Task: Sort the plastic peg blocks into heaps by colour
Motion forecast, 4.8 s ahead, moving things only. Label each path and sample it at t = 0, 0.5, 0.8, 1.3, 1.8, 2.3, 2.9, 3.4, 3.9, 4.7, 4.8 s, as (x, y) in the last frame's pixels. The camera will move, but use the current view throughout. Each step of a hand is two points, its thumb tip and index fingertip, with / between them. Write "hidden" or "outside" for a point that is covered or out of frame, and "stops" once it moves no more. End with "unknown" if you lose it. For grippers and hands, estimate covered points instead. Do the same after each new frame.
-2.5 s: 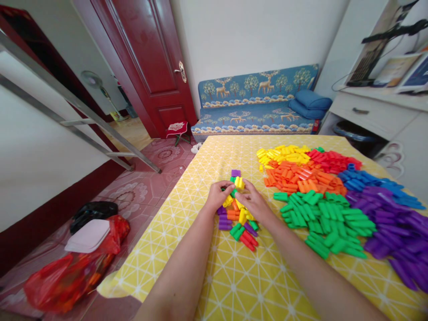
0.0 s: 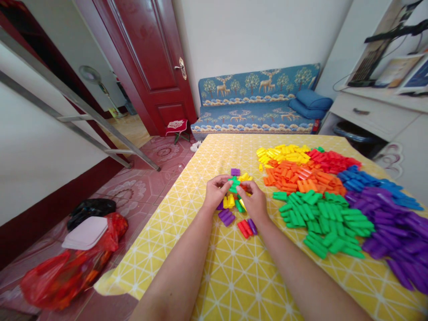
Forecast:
green peg blocks: (235, 185) (236, 189) (237, 189) (239, 190) (236, 189) (236, 191) (240, 187) (242, 183) (239, 181) (242, 180) (244, 181)
orange peg block: (245, 188) (246, 191) (249, 192) hidden hidden hidden (232, 192) (234, 194) stops
left hand: (233, 182)/(232, 179) (235, 184)/(236, 179) (235, 184)/(234, 175) (233, 181)/(236, 178) (232, 180)/(236, 178) (233, 183)/(235, 181) (233, 182)/(234, 182) (239, 187)/(237, 188) stops
right hand: (238, 188)/(241, 185) (238, 188)/(239, 186) (240, 188)/(242, 186) (242, 187)/(244, 187) (237, 189)/(239, 188) (238, 189)/(239, 189) (242, 185)/(243, 184) (247, 184)/(247, 178) (238, 189)/(241, 176) (241, 186)/(245, 177) (244, 187)/(249, 178)

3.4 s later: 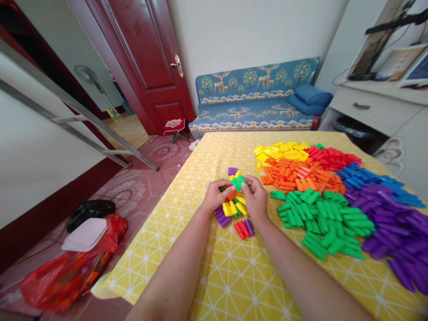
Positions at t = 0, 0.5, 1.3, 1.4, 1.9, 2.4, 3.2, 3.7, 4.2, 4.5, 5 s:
orange peg block: (231, 194) (229, 195) (227, 196) (228, 196) (228, 195) (226, 195) (222, 187) stops
yellow peg block: hidden hidden (242, 206) (242, 206) (242, 206) (239, 201) (236, 193) (235, 197) (234, 200) (234, 199) (238, 193)
left hand: (235, 187)/(234, 188) (234, 185)/(231, 189) (233, 184)/(232, 189) (232, 183)/(231, 189) (231, 183)/(231, 189) (226, 179)/(228, 184) (231, 183)/(233, 184) (231, 187)/(234, 185) (230, 186)/(234, 184) (230, 186)/(234, 184) (229, 190)/(235, 186)
right hand: (243, 183)/(243, 177) (234, 189)/(238, 176) (237, 186)/(242, 177) (241, 187)/(246, 177) (298, 207)/(294, 195) (232, 216)/(231, 192) (240, 200)/(238, 188) (238, 203)/(234, 195) (235, 206)/(233, 198) (235, 204)/(236, 197) (239, 196)/(241, 196)

